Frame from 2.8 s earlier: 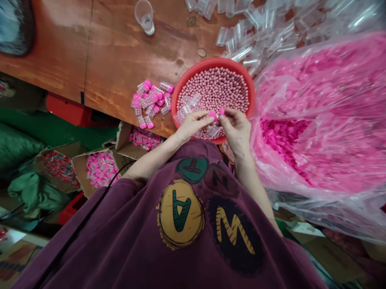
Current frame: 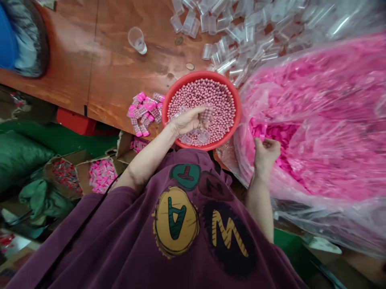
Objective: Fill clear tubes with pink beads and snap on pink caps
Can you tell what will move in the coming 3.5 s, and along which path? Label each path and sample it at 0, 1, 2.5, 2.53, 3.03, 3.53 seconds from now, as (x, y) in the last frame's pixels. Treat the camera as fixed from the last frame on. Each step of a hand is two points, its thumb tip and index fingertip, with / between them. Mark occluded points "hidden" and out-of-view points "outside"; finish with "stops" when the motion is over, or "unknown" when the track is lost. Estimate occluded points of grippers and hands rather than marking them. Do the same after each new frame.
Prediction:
clear tube of pink beads: (206, 117) (196, 120) (197, 127) stops
pink cap: (261, 138) (205, 116) (201, 121) (201, 121) (196, 120) (200, 118)
left hand: (210, 109)/(214, 110) (208, 120)/(203, 121) (205, 125)/(203, 122) (205, 125)/(203, 122) (204, 123)/(203, 124) (198, 114)/(197, 122)
right hand: (253, 121)/(258, 122) (206, 121)/(209, 114) (202, 131)/(197, 122) (201, 131)/(197, 122) (201, 130)/(196, 119) (182, 136)/(195, 111)

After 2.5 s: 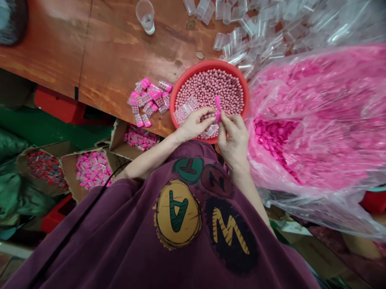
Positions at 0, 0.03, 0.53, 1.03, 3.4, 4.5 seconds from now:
left hand: (221, 117)/(217, 114) (221, 117)/(217, 114) (223, 114)/(218, 116) (213, 105)/(211, 113) (210, 105)/(209, 108) (211, 102)/(215, 112)
right hand: (218, 122)/(213, 113) (218, 122)/(213, 113) (219, 121)/(213, 110) (196, 127)/(210, 101) (249, 124)/(246, 120) (217, 110)/(214, 102)

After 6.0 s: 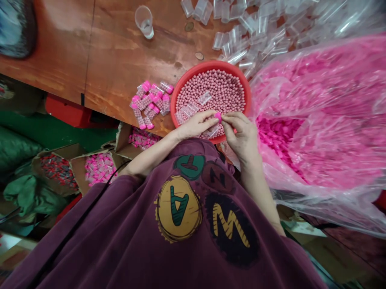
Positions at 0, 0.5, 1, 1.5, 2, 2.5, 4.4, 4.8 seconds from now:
clear tube of pink beads: (211, 121) (213, 122) (214, 124) (161, 99) hidden hidden hidden hidden
pink cap: (218, 116) (219, 115) (217, 115) (164, 95) hidden hidden hidden hidden
clear tube of pink beads: hidden hidden hidden (205, 99) hidden hidden (217, 113) (215, 113)
left hand: (226, 117)/(220, 120) (225, 117)/(220, 119) (226, 112)/(220, 121) (167, 95)/(165, 94) (201, 103)/(210, 100) (203, 102)/(205, 105) (218, 111)/(225, 104) (213, 107)/(225, 103)
right hand: (221, 121)/(214, 118) (225, 117)/(230, 109) (202, 126)/(211, 114) (198, 104)/(197, 97) (208, 105)/(204, 101) (235, 119)/(231, 116) unknown

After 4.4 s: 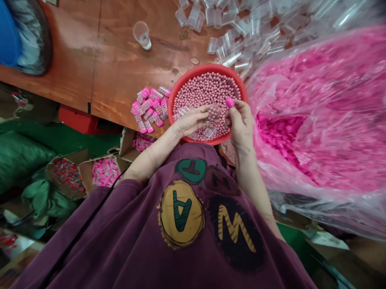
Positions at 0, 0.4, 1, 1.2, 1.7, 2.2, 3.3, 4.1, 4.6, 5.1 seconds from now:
clear tube of pink beads: (212, 114) (210, 114) (206, 113) (210, 114) (212, 113) (213, 114) (211, 115) (206, 120) (195, 116) (159, 106)
pink cap: hidden (220, 107) (227, 109) (222, 113) (219, 108) (220, 108) (214, 107) (208, 112) (197, 111) (162, 101)
left hand: (213, 112)/(220, 105) (208, 108)/(219, 104) (208, 110)/(213, 107) (213, 112)/(217, 109) (213, 112)/(218, 108) (215, 111)/(218, 107) (219, 108)/(217, 109) (211, 114)/(208, 115) unknown

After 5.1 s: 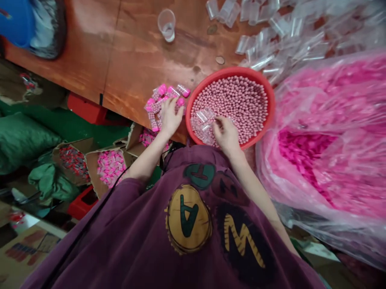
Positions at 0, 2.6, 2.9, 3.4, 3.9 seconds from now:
clear tube of pink beads: (212, 121) (242, 127) (235, 126) (227, 125) (234, 122)
pink cap: hidden (295, 139) (271, 130) (239, 118) (249, 118)
left hand: (185, 106)/(185, 100) (246, 122)/(255, 116) (239, 125)/(246, 119) (230, 116)/(242, 116) (240, 119)/(245, 115)
right hand: (210, 125)/(209, 117) (295, 136)/(298, 140) (267, 135)/(266, 132) (245, 121)/(239, 116) (242, 122)/(245, 108)

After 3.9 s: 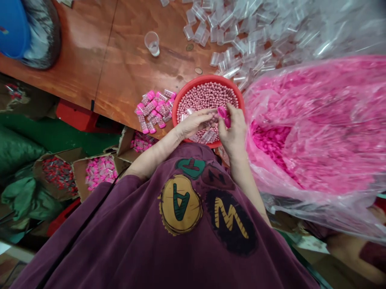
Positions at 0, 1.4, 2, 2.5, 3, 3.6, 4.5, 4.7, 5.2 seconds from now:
clear tube of pink beads: (212, 117) (210, 124) (209, 126) (213, 125) (211, 125) (212, 127) (209, 126) (207, 125) (195, 123)
pink cap: (223, 112) (216, 117) (213, 119) (219, 118) (215, 122) (214, 120) (211, 119) (209, 119) (198, 114)
left hand: (216, 114)/(220, 111) (226, 120)/(217, 125) (221, 116)/(215, 125) (223, 121)/(222, 122) (226, 125)/(217, 129) (223, 121)/(217, 126) (216, 124)/(210, 127) (214, 123)/(211, 125) (197, 111)/(197, 116)
right hand: (217, 116)/(219, 105) (219, 121)/(214, 118) (219, 125)/(214, 117) (223, 120)/(218, 118) (219, 131)/(213, 127) (205, 134)/(211, 112) (198, 130)/(207, 114) (196, 131)/(204, 118) (190, 128)/(202, 108)

